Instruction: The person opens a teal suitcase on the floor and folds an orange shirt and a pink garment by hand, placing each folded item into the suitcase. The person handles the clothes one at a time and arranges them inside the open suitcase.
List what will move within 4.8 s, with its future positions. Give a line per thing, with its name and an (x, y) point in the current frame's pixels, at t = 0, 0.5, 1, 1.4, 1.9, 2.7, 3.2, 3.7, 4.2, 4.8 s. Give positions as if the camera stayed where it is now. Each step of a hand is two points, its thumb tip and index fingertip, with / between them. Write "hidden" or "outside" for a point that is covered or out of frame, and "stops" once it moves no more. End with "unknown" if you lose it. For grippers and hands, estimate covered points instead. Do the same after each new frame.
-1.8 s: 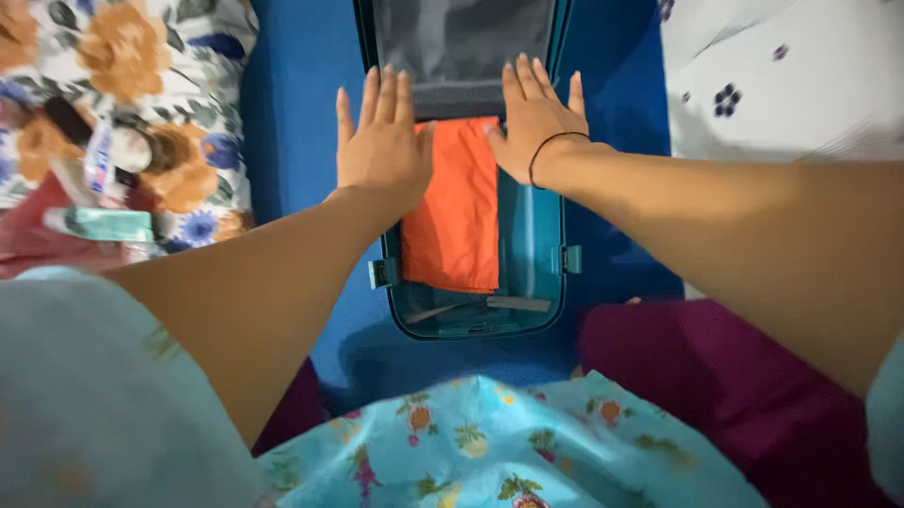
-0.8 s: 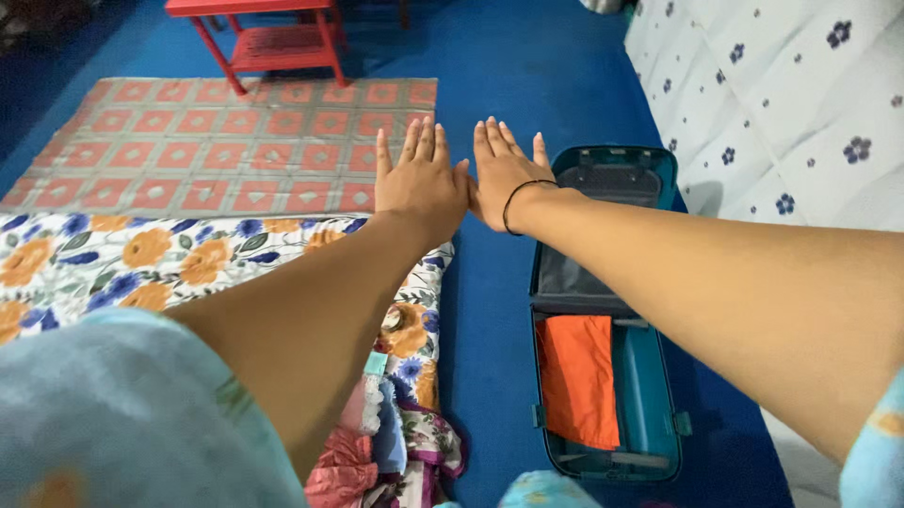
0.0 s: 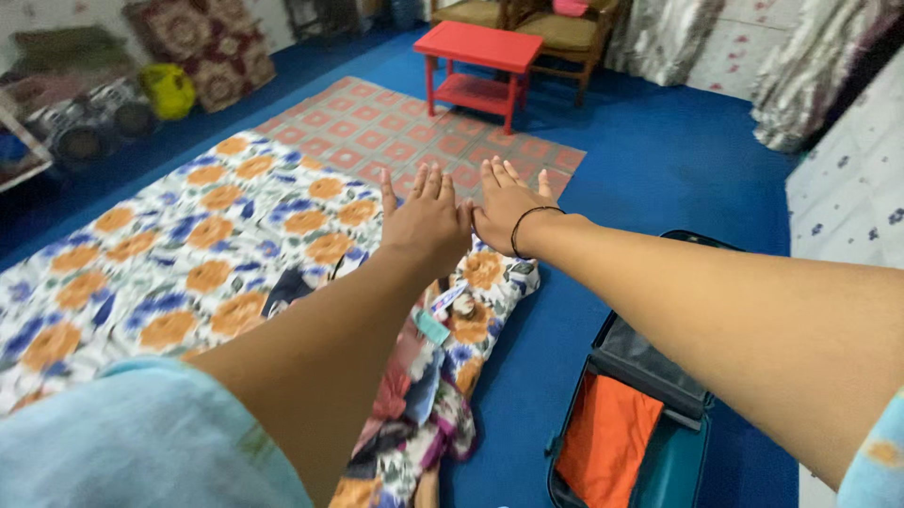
left hand: (464, 206)/(442, 175) (316, 317)/(289, 282) (143, 429)/(130, 385) (131, 389)/(123, 349) (227, 318)/(211, 290) (214, 346)/(181, 333) (28, 485)/outside (48, 487)/(15, 458) (247, 350)/(224, 324) (324, 319)/(303, 300)
right hand: (475, 212)/(489, 163) (335, 317)/(339, 258) (174, 416)/(185, 353) (157, 380)/(171, 325) (245, 314)/(251, 269) (229, 338)/(218, 302) (52, 470)/(43, 415) (69, 474)/(73, 416) (262, 345)/(260, 305) (333, 317)/(319, 286)

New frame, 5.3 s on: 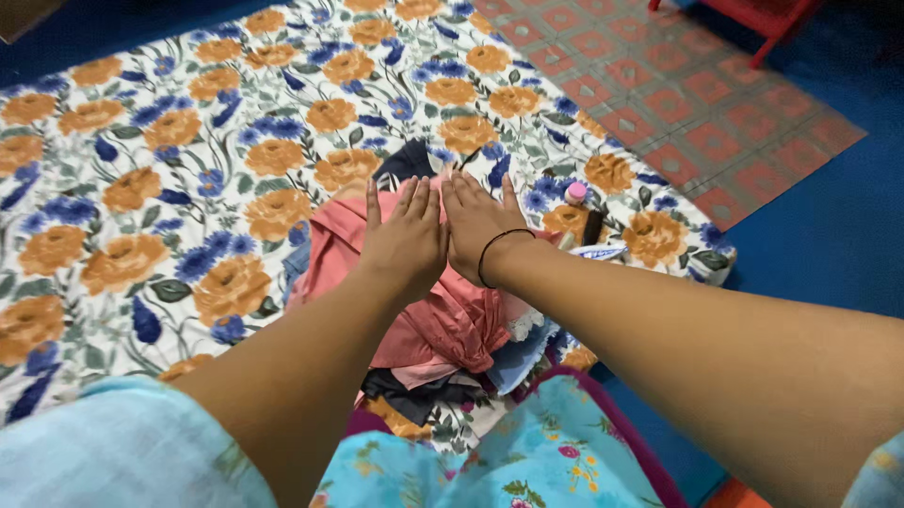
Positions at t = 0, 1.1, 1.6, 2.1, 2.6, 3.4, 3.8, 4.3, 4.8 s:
pink trousers with elastic waistband: (431, 303) (453, 278) (535, 317) (709, 267) (706, 160) hidden hidden hidden hidden
left hand: (441, 227)/(432, 188) (452, 246)/(452, 239) (519, 164)/(498, 168) outside/(666, 38) outside unknown
right hand: (452, 227)/(449, 180) (466, 241)/(468, 242) (531, 157)/(538, 180) outside/(732, 11) outside unknown

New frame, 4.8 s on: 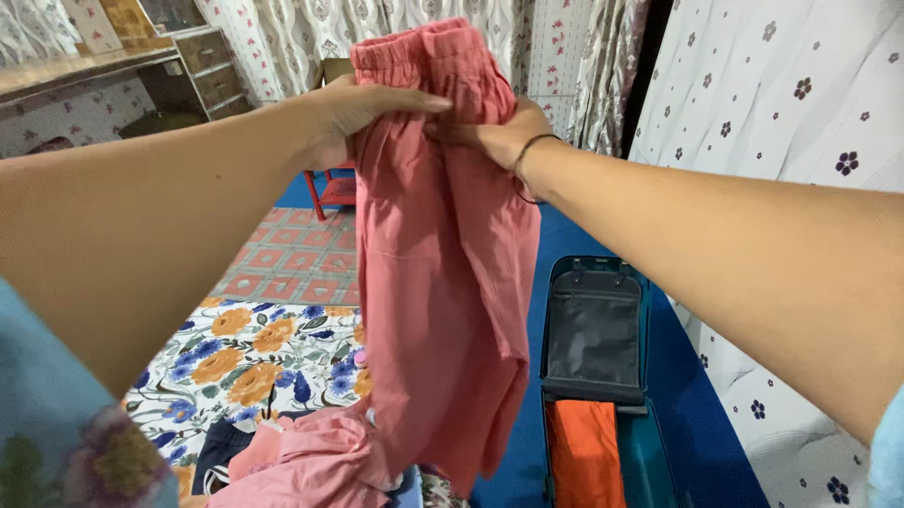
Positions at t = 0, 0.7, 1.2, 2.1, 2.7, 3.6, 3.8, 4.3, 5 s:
pink trousers with elastic waistband: (445, 254) (477, 269) (468, 294) (476, 216) (462, 264) (468, 288) (456, 270) (460, 217) (465, 252)
left hand: (441, 112)/(437, 106) (470, 166)/(466, 146) (451, 179)/(441, 147) (443, 129)/(447, 138) (395, 90)/(419, 122) (392, 188)/(398, 167) (382, 174)/(385, 154) (376, 123)/(358, 120) (378, 132)/(379, 128)
right hand: (438, 131)/(472, 119) (512, 181)/(516, 166) (476, 194)/(480, 169) (485, 94)/(483, 96) (499, 161)/(482, 166) (533, 188)/(524, 166) (530, 187)/(523, 165) (550, 100)/(548, 93) (551, 122)/(550, 113)

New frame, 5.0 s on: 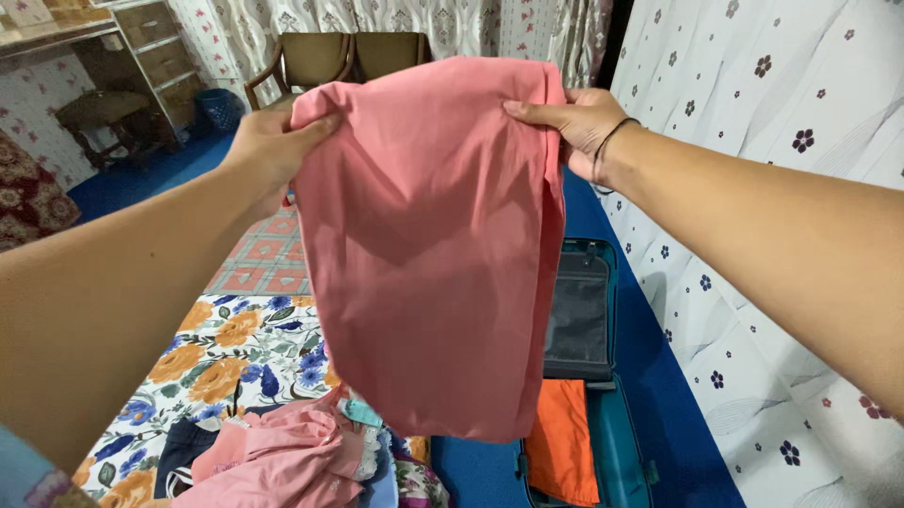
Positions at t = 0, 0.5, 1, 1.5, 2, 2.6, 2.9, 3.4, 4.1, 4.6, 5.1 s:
pink trousers with elastic waistband: (431, 247) (421, 261) (427, 239) (449, 282) (436, 282) (452, 229) (441, 244) (447, 274) (430, 179) (436, 215) (383, 267)
left hand: (330, 119)/(332, 114) (318, 101)/(330, 120) (357, 160)/(368, 181) (370, 206)/(384, 198) (378, 195)/(384, 185) (314, 155)/(411, 190) (360, 151)/(396, 167) (397, 214)/(404, 199) (389, 139)/(378, 84) (314, 57)/(315, 56) (379, 119)/(377, 110)
right hand: (517, 107)/(516, 97) (504, 155)/(492, 157) (505, 182)/(486, 195) (507, 195)/(489, 195) (485, 188)/(480, 184) (510, 132)/(503, 123) (498, 153)/(493, 153) (483, 168)/(471, 164) (483, 97)/(463, 95) (515, 62)/(511, 59) (463, 195)/(459, 127)

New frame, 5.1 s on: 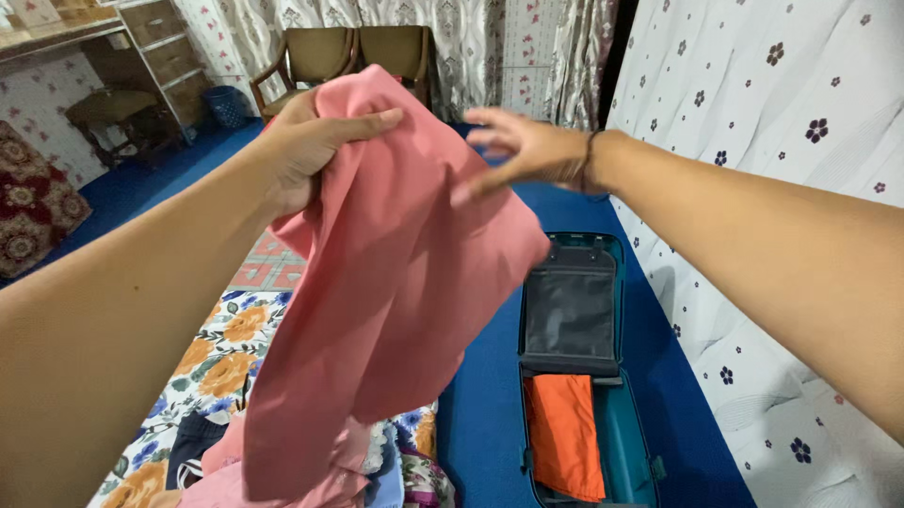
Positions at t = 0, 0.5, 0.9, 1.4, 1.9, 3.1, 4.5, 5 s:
pink trousers with elastic waistband: (395, 261) (460, 306) (478, 292) (474, 242) (454, 259) (402, 258) (394, 313) (438, 249)
left hand: (395, 112)/(392, 103) (349, 148)/(323, 131) (318, 205)/(301, 210) (392, 218)/(388, 196) (322, 134)/(326, 143) (295, 202)/(370, 193) (388, 202)/(419, 216) (233, 178)/(310, 207)
right hand: (476, 191)/(474, 122) (465, 229)/(459, 230) (463, 201)/(473, 204) (438, 150)/(447, 147) (458, 169)/(457, 182) (459, 196)/(470, 194) (449, 277)/(449, 222) (447, 156)/(430, 160)

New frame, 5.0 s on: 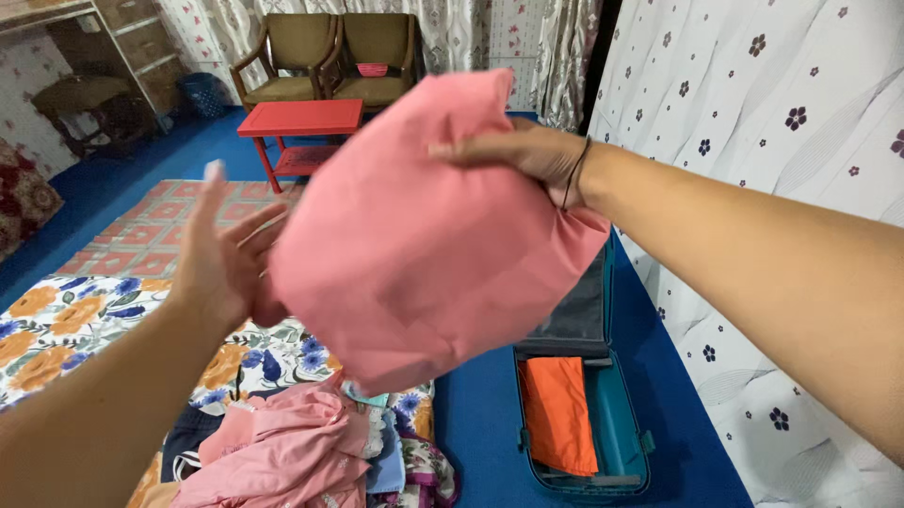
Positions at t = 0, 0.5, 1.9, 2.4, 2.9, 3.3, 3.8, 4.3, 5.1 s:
pink trousers with elastic waistband: (431, 240) (400, 264) (611, 322) (636, 314) (599, 287) (609, 276) (651, 260) (634, 267) (592, 291)
left hand: (216, 172)/(295, 202) (303, 215)/(343, 224) (535, 291)/(521, 304) (568, 280)/(555, 295) (543, 255)/(538, 268) (555, 248)/(551, 261) (599, 254)/(584, 267) (587, 261)/(570, 276) (537, 280)/(533, 294)
right hand: (440, 146)/(420, 151) (477, 167)/(472, 185) (685, 273)/(671, 295) (699, 269)/(685, 288) (660, 251)/(653, 272) (664, 240)/(657, 254) (687, 214)/(673, 219) (664, 221)/(652, 225) (639, 252)/(636, 258)

